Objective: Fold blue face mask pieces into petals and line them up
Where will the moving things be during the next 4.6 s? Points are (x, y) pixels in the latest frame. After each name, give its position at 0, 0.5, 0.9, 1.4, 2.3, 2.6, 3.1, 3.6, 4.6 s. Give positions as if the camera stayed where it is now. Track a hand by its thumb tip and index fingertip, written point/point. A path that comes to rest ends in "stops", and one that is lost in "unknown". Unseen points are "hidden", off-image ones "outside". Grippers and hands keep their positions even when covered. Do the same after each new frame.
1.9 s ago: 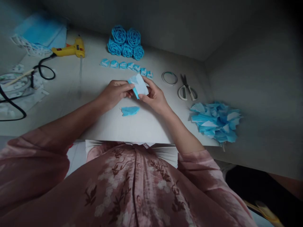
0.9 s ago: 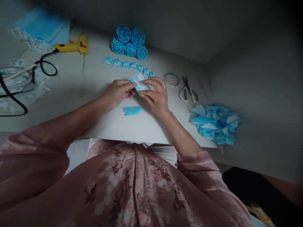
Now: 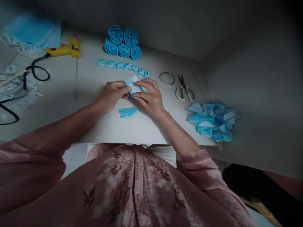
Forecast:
white and blue mask piece: (134, 86) (128, 91) stops
thin white tape roll: (167, 78) (167, 79) (159, 79) (140, 83) (131, 68) (129, 72) (127, 74) (137, 81) (131, 77)
white-handled scissors: (183, 88) (183, 88) (183, 88) (183, 88) (186, 60) (160, 74) (144, 96) (140, 97) (130, 113)
left hand: (132, 88)/(129, 92) (126, 92)/(128, 77) (124, 82)/(124, 69) (133, 87)/(133, 90) (127, 74)/(127, 78) (124, 74)/(119, 78) (121, 66)/(123, 81) (130, 83)/(130, 92) (128, 79)/(128, 85)
right hand: (133, 97)/(129, 95) (172, 81)/(170, 77) (158, 83)/(157, 84) (147, 84)/(144, 78) (176, 68)/(177, 60) (174, 70)/(149, 75) (158, 94)/(135, 101) (152, 97)/(129, 102) (136, 119)/(127, 115)

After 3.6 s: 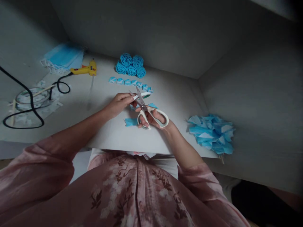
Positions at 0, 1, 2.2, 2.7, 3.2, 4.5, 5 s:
white-handled scissors: (145, 109) (136, 122) (146, 110) (149, 108) (146, 109) (144, 110) (147, 109)
left hand: (137, 97)/(136, 104) (135, 94)/(134, 99) (139, 99)/(128, 110) (136, 101)/(134, 106) (136, 101)/(131, 106) (134, 92)/(135, 103) (136, 100)/(134, 105)
right hand: (155, 109)/(135, 113) (141, 127)/(133, 124) (156, 108)/(137, 115) (157, 106)/(139, 112) (152, 109)/(136, 112) (153, 110)/(136, 115) (154, 106)/(136, 115)

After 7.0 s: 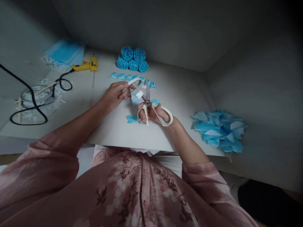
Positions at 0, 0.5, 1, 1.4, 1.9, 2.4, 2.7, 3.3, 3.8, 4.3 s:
thin white tape roll: (133, 84) (133, 86) (133, 87) (135, 86) (141, 92) (140, 89) (141, 91) (140, 89) (138, 92) (135, 96)
white-handled scissors: (148, 103) (148, 105) (147, 108) (147, 108) (147, 107) (147, 106) (147, 106) (147, 105) (147, 109) (138, 115)
left hand: (131, 81)/(132, 90) (130, 74)/(135, 90) (132, 78)/(134, 93) (134, 82)/(134, 96) (139, 96)/(134, 103) (138, 96)/(138, 100) (137, 95)/(133, 104) (137, 96)/(140, 100) (130, 77)/(138, 98) (134, 93)/(132, 98)
right hand: (159, 104)/(138, 109) (160, 104)/(138, 113) (157, 108)/(137, 115) (157, 108)/(137, 114) (158, 107)/(138, 116) (156, 99)/(137, 114) (157, 99)/(135, 113) (158, 99)/(140, 114) (158, 106)/(141, 118) (134, 132)/(130, 129)

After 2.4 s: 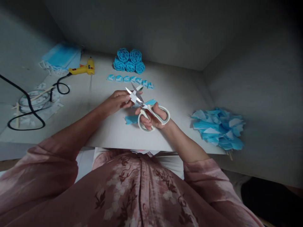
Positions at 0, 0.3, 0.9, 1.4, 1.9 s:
thin white tape roll: (137, 90) (137, 92) (136, 91) (135, 93) (132, 98)
white-handled scissors: (144, 107) (144, 107) (144, 106) (144, 110) (135, 116)
left hand: (135, 97)/(135, 101) (134, 96)/(130, 105) (133, 97)/(137, 101) (126, 79)/(135, 99) (131, 95)/(129, 99)
right hand: (153, 99)/(134, 115) (154, 100)/(132, 114) (154, 100)/(138, 115) (155, 106)/(139, 119) (131, 133)/(128, 130)

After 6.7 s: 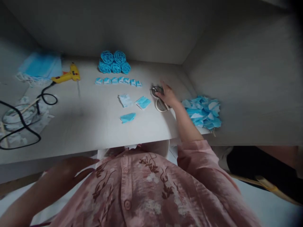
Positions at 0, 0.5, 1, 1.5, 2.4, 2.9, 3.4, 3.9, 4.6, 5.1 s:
white and blue mask piece: (125, 100) (126, 100) (128, 96) (128, 97) (126, 93) (128, 91) (132, 91) (127, 101) (128, 92) (129, 93)
right hand: (156, 92)/(159, 80) (135, 92)/(129, 90) (138, 82)/(127, 87) (129, 91)/(133, 96) (129, 93)/(128, 94) (131, 91)/(130, 92) (133, 89)/(133, 82) (142, 81)/(137, 80) (133, 89)/(135, 95) (130, 92)/(132, 80)

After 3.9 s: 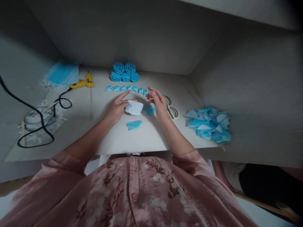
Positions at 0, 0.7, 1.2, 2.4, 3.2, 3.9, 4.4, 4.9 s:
white and blue mask piece: (134, 108) (137, 100) (137, 101) (137, 103) stops
left hand: (131, 102)/(129, 91) (132, 99)/(131, 91) (133, 103)/(132, 94) (135, 105)/(134, 106) (137, 108)/(135, 93) (133, 101)/(132, 94) (129, 97)/(128, 95) (129, 97)/(128, 100)
right hand: (150, 91)/(145, 89) (141, 98)/(143, 103) (139, 100)/(140, 89) (138, 101)/(138, 102) (138, 101)/(138, 104) (136, 103)/(135, 95) stops

